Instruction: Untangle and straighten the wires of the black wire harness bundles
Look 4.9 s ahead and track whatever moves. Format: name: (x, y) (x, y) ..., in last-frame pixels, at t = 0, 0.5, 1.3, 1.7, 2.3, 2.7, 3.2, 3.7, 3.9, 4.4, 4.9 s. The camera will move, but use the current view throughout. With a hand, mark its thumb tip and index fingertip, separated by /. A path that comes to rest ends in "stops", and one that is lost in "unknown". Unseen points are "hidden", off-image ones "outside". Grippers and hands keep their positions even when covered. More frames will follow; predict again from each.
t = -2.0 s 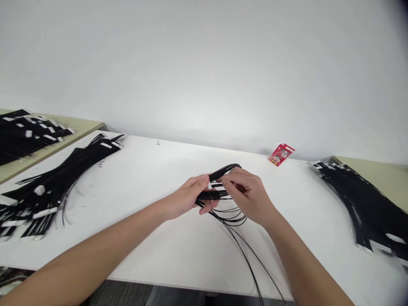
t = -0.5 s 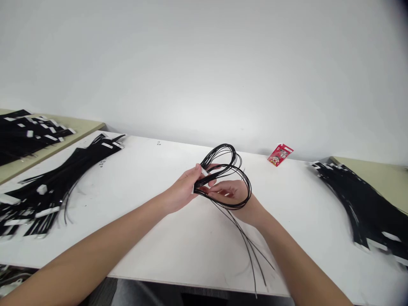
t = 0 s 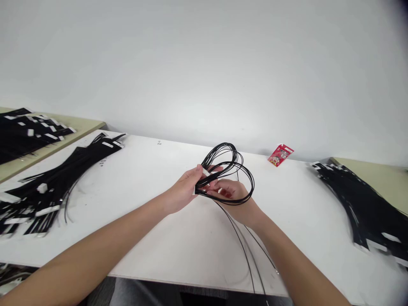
black wire harness with white connectors: (224, 171) (225, 168) (229, 176) (228, 185) (228, 187) (228, 187) (227, 183) stops
left hand: (205, 164)/(213, 184) (203, 161)/(215, 176) (208, 167)/(222, 176) (213, 175)/(223, 190) (215, 179)/(228, 192) (215, 180)/(226, 196) (213, 178)/(228, 183) (213, 177)/(228, 180) (213, 177)/(227, 181) (215, 181)/(218, 198) (216, 181)/(228, 179)
right hand: (208, 191)/(209, 196) (216, 184)/(218, 190) (284, 147)/(274, 149) (239, 180)/(236, 179) (238, 182)/(235, 184) (239, 181)/(237, 186) (238, 182)/(238, 189) (238, 184)/(238, 191) (238, 184)/(238, 191) (234, 180)/(234, 187) (232, 181)/(235, 189)

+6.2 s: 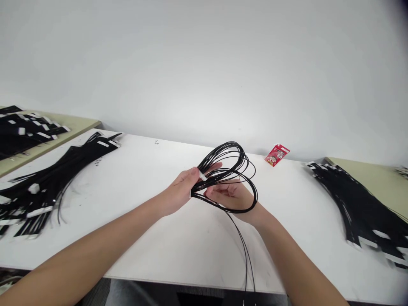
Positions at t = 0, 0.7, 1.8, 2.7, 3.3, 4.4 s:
black wire harness with white connectors: (226, 174) (225, 177) (226, 179) (225, 174) (224, 177) (223, 192)
left hand: (200, 166)/(213, 189) (197, 166)/(206, 196) (201, 168)/(211, 193) (203, 164)/(219, 173) (205, 167)/(219, 176) (213, 178)/(217, 198)
right hand: (207, 194)/(208, 200) (203, 194)/(206, 201) (203, 194)/(211, 203) (288, 155)/(276, 148) (299, 146)/(288, 147) (231, 181)/(225, 182)

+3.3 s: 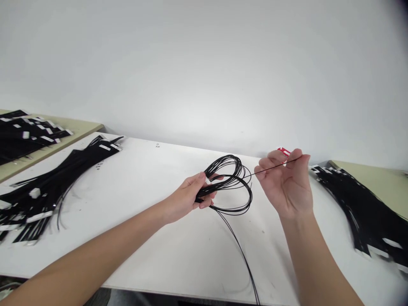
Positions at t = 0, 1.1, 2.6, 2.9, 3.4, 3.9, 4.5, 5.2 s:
black wire harness with white connectors: (226, 182) (225, 197) (224, 198) (225, 192) (223, 179) (224, 177) (223, 170) (228, 181)
left hand: (207, 171)/(221, 180) (216, 183)/(219, 203) (215, 181)/(217, 203) (213, 177)/(212, 202) (205, 169)/(219, 176) (202, 169)/(214, 189) (200, 164)/(213, 178) (209, 174)/(223, 177)
right hand: (304, 150)/(293, 152) (233, 186)/(227, 187) (228, 186)/(223, 190) (237, 175)/(239, 173) (220, 203)/(228, 201) (205, 197)/(204, 202) (215, 190)/(217, 192) (276, 152)/(268, 153)

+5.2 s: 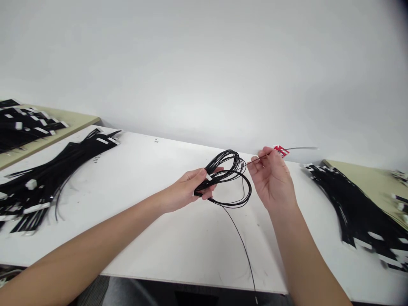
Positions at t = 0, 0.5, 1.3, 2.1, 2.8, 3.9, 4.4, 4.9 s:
black wire harness with white connectors: (226, 176) (223, 186) (224, 188) (220, 186) (221, 170) (225, 173) (224, 176) (224, 177)
left hand: (208, 169)/(222, 172) (212, 175)/(224, 189) (214, 179)/(214, 201) (214, 176)/(214, 197) (200, 159)/(218, 163) (203, 164)/(220, 166) (203, 163)/(219, 169) (204, 163)/(220, 172)
right hand: (273, 149)/(266, 150) (236, 180)/(233, 181) (238, 182)/(236, 187) (226, 179)/(223, 182) (235, 166)/(232, 173) (245, 179)/(242, 179) (262, 186)/(258, 187) (276, 181)/(271, 175)

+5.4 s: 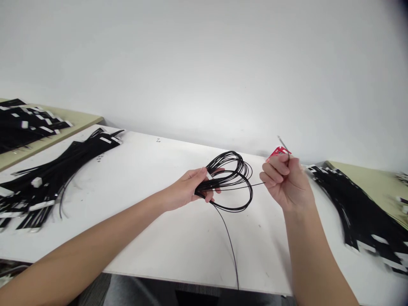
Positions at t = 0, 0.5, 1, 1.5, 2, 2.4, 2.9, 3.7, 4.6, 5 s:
black wire harness with white connectors: (226, 179) (224, 193) (224, 194) (222, 195) (221, 193) (221, 193) (221, 172) (208, 154) (216, 165) (222, 170)
left hand: (209, 167)/(223, 174) (215, 177)/(222, 194) (213, 178)/(220, 199) (213, 176)/(219, 194) (214, 176)/(218, 193) (212, 176)/(220, 194) (202, 161)/(216, 174) (186, 149)/(197, 147) (198, 157)/(207, 161) (205, 162)/(212, 174)
right hand: (294, 157)/(278, 165) (236, 182)/(229, 183) (235, 182)/(228, 185) (232, 183)/(227, 189) (230, 182)/(226, 187) (230, 183)/(226, 187) (251, 164)/(246, 161) (229, 172)/(227, 173) (242, 165)/(233, 155) (267, 152)/(261, 147)

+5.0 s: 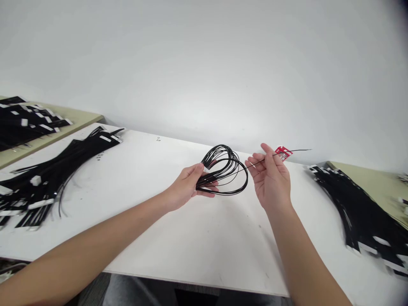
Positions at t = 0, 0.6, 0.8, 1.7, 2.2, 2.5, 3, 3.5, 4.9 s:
black wire harness with white connectors: (222, 170) (224, 180) (224, 183) (221, 186) (230, 186) (243, 184) (244, 183) (366, 172) (274, 212)
left hand: (205, 162)/(212, 174) (213, 173)/(221, 183) (212, 176)/(221, 188) (214, 175)/(219, 190) (217, 185)/(221, 173) (224, 187)/(224, 195) (219, 191)/(216, 205) (222, 199)/(226, 202) (266, 187)/(264, 176)
right hand: (268, 152)/(262, 147) (240, 174)/(238, 170) (236, 181)/(235, 185) (231, 182)/(228, 185) (255, 156)/(253, 175) (306, 147)/(278, 177) (261, 161)/(239, 188) (387, 179)/(358, 185) (268, 216)/(266, 219)

